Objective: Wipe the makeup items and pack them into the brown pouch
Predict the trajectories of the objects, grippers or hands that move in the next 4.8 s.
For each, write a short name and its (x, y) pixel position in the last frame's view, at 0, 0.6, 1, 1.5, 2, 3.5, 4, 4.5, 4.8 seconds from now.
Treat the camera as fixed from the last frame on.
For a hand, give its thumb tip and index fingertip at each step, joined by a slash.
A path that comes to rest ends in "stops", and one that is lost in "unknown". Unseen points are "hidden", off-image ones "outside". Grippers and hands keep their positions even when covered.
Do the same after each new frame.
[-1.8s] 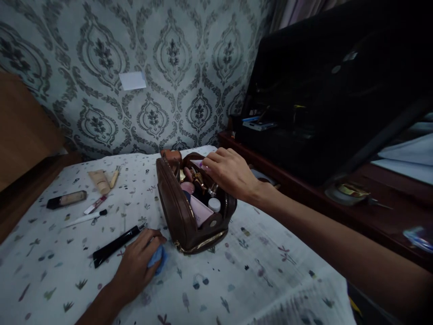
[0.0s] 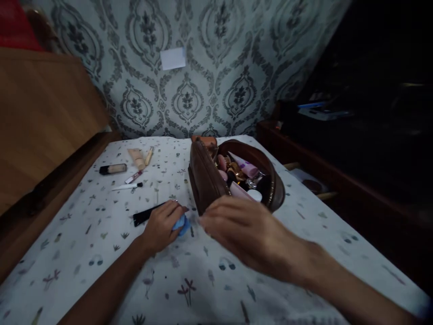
blue cloth: (181, 224) (146, 199) (161, 215) (161, 215) (160, 208) (111, 186) (99, 219) (115, 223) (120, 211)
long black tube: (145, 215) (151, 213) (165, 205) (165, 206) (166, 207) (155, 208) (155, 206) (161, 200) (162, 199)
foundation bottle with black cap: (114, 169) (114, 169) (114, 169) (114, 169) (114, 169) (114, 179) (108, 202) (124, 221) (131, 214)
left hand: (183, 218)/(188, 213) (150, 193)/(153, 189) (165, 213)/(169, 201) (165, 214)/(168, 207) (168, 210)/(166, 202) (115, 182)/(110, 184) (108, 207)/(104, 204) (124, 206)/(124, 199) (122, 199)/(121, 197)
right hand: (210, 226)/(200, 231) (168, 214)/(161, 200) (174, 215)/(169, 209) (169, 217)/(167, 212) (173, 210)/(168, 210) (174, 216)/(169, 215) (175, 214)/(169, 212) (177, 210)/(170, 206) (175, 212)/(168, 211)

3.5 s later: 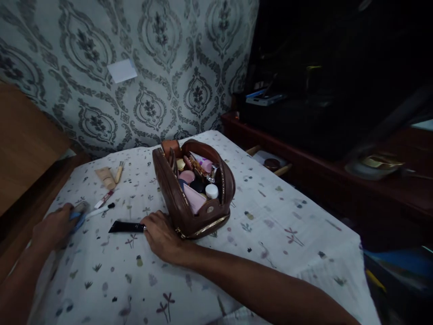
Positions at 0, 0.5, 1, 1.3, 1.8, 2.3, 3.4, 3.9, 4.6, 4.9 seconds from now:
blue cloth: (77, 217) (65, 258) (82, 258) (88, 242) (114, 243) (122, 245) (107, 250) (89, 270) (115, 264) (83, 277)
long black tube: (129, 227) (128, 226) (133, 217) stops
foundation bottle with black cap: (80, 209) (74, 236) (93, 252) (102, 241) (126, 250) (129, 250) (122, 248) (118, 252) (126, 259) (108, 267)
left hand: (81, 212)/(76, 215) (73, 242)/(70, 239) (89, 236)/(92, 227) (86, 230)/(88, 226) (112, 229)/(115, 227) (118, 236)/(122, 238) (97, 242)/(105, 239) (81, 263)/(89, 265) (106, 256)/(111, 257) (72, 273)/(82, 271)
right hand: (146, 230)/(141, 231) (147, 228)/(140, 229) (147, 223)/(141, 222) (146, 227)/(140, 227) (129, 265)/(135, 242) (129, 260)/(136, 245) (136, 249)/(124, 238) (136, 255)/(128, 248) (131, 268)/(123, 252) (127, 268)/(118, 255)

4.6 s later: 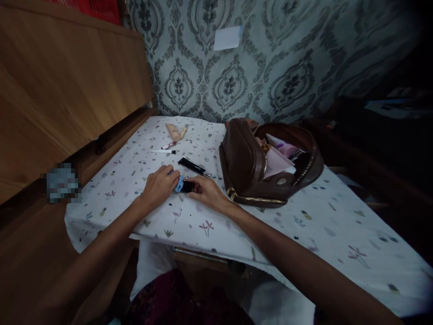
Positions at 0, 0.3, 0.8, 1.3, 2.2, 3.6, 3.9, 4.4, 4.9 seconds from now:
blue cloth: (179, 185) (156, 182) (184, 181) (157, 183) (168, 184) (168, 185) (185, 177) (180, 168) (188, 185)
foundation bottle with black cap: (185, 187) (175, 183) (187, 184) (175, 184) (186, 178) (191, 179) (197, 177) (185, 178) (196, 171)
left hand: (177, 176)/(177, 180) (153, 175)/(155, 179) (182, 171)/(181, 177) (160, 175)/(159, 180) (168, 174)/(169, 180) (169, 188)/(173, 180) (190, 180)/(193, 168) (188, 168)/(187, 166) (192, 175)/(194, 179)
right hand: (187, 194)/(184, 181) (188, 191)/(183, 180) (187, 191)/(184, 181) (187, 191)/(183, 179) (192, 177)/(192, 167) (186, 182)/(192, 177) (188, 183)/(192, 177) (181, 192)/(183, 179) (189, 181)/(195, 181)

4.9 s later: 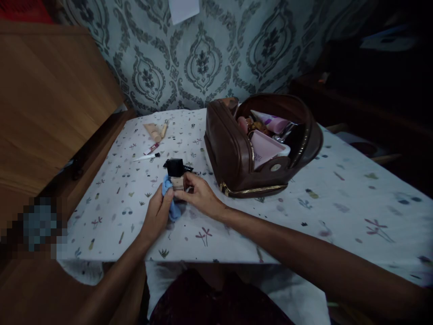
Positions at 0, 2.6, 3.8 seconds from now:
blue cloth: (170, 198) (187, 155) (193, 174)
foundation bottle with black cap: (177, 178) (219, 168) (260, 120)
left hand: (171, 186)/(177, 187) (208, 139)/(196, 145) (202, 156)/(196, 162)
right hand: (171, 193)/(179, 189) (223, 191)/(223, 168) (273, 117)/(254, 115)

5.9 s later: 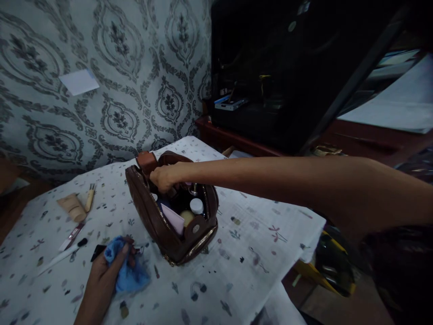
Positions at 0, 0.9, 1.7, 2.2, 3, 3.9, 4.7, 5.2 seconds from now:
blue cloth: (127, 266) (129, 268) (126, 267) (54, 267) (65, 263) (92, 277) (96, 291) (77, 291)
slim white tube with black cap: (64, 255) (64, 255) (64, 255) (64, 255) (66, 253) (106, 260) (108, 263) (94, 272)
left hand: (130, 245)/(129, 253) (132, 244)/(131, 253) (129, 244)/(133, 248) (47, 256)/(52, 246) (60, 261)/(60, 257) (104, 264)/(104, 266) (99, 253)/(102, 259) (77, 250)/(69, 275)

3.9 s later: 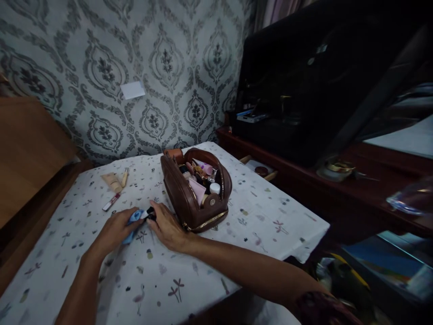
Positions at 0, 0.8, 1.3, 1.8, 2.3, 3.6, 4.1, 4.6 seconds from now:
blue cloth: (133, 224) (135, 234) (126, 227) (124, 228) (121, 227) (130, 224) (130, 225) (138, 228)
slim white tube with black cap: (144, 215) (146, 216) (140, 217) (138, 221) (137, 221) (138, 212) (138, 209) (161, 204)
left hand: (143, 217)/(140, 221) (140, 208)/(139, 216) (129, 201)/(122, 217) (128, 202)/(121, 218) (126, 201)/(119, 218) (120, 197)/(127, 205) (129, 197)/(127, 199) unknown
right hand: (149, 220)/(146, 204) (147, 219)/(151, 215) (147, 216)/(151, 214) (147, 219)/(149, 219) (145, 218)/(151, 219) (149, 216)/(152, 213) (145, 219)/(148, 216) (171, 224)/(172, 225)

